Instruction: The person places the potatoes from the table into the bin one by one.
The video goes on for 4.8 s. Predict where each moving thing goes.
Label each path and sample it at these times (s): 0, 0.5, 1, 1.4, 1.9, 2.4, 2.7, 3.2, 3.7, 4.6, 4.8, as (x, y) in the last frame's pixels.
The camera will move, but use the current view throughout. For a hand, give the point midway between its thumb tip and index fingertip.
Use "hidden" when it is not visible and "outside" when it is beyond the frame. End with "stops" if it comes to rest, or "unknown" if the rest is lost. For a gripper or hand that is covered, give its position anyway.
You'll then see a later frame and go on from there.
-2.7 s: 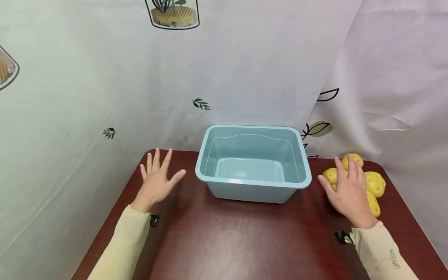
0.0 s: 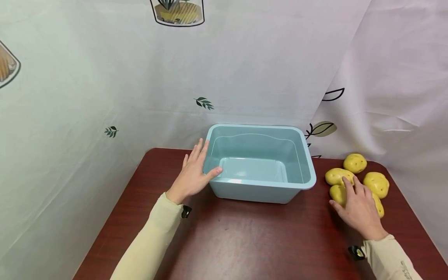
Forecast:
right hand: (339, 192) (339, 194) (338, 195) (340, 198) (343, 202) (340, 201) (339, 200) (339, 197) (341, 196) (343, 190) (344, 188)

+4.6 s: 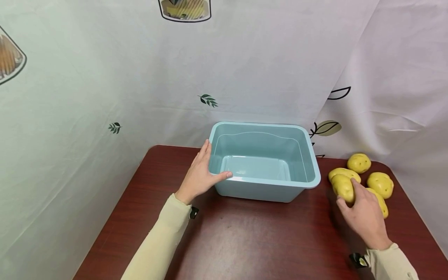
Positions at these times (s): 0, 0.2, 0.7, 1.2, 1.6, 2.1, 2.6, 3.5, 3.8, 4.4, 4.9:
yellow oval potato: (343, 188) (343, 187) (344, 184) (344, 180) (345, 176) (344, 172) (344, 169) (338, 166) (335, 165) (328, 163) (319, 160)
right hand: (348, 190) (349, 188) (349, 184) (350, 181) (351, 178) (350, 175) (349, 172) (343, 169) (340, 168) (334, 166) (325, 164)

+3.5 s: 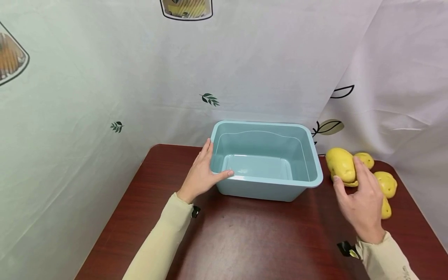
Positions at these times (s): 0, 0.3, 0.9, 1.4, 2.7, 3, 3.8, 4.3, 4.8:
yellow oval potato: (341, 165) (337, 164) (331, 162) (322, 160) (305, 155) (304, 155) (300, 155) (299, 156) (285, 178)
right hand: (346, 168) (343, 167) (336, 165) (327, 163) (308, 159) (307, 157) (301, 158) (300, 159) (301, 163)

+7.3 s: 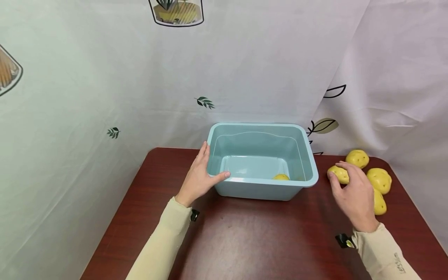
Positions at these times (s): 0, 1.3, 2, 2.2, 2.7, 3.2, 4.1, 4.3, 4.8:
large yellow potato: (376, 201) (376, 201) (376, 201) (376, 201) (365, 196) stops
right hand: (333, 169) (352, 182) (360, 187) (361, 188) (367, 192) (367, 194) stops

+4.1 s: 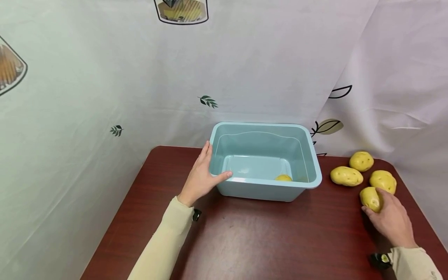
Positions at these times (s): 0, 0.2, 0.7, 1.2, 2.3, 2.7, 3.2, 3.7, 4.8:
large yellow potato: (372, 200) (372, 200) (371, 199) (370, 197) (366, 192) (365, 190) (361, 187) (358, 185) (353, 180)
right hand: (374, 198) (374, 198) (373, 197) (372, 195) (368, 191) (366, 188) (362, 185) (360, 183) (355, 178)

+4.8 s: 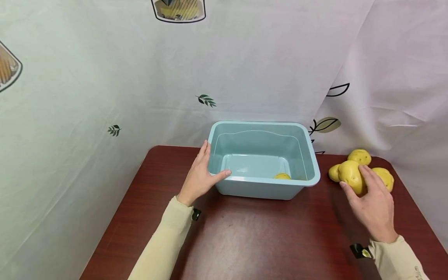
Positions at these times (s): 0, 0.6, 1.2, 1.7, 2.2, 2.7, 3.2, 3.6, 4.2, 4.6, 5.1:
large yellow potato: (351, 177) (348, 173) (346, 169) (345, 167) (341, 165) (337, 164) (332, 163) (329, 162) (324, 160) (318, 159) (309, 157)
right hand: (353, 176) (350, 172) (348, 169) (345, 167) (342, 166) (337, 164) (332, 165) (328, 164) (321, 163) (316, 161) (307, 158)

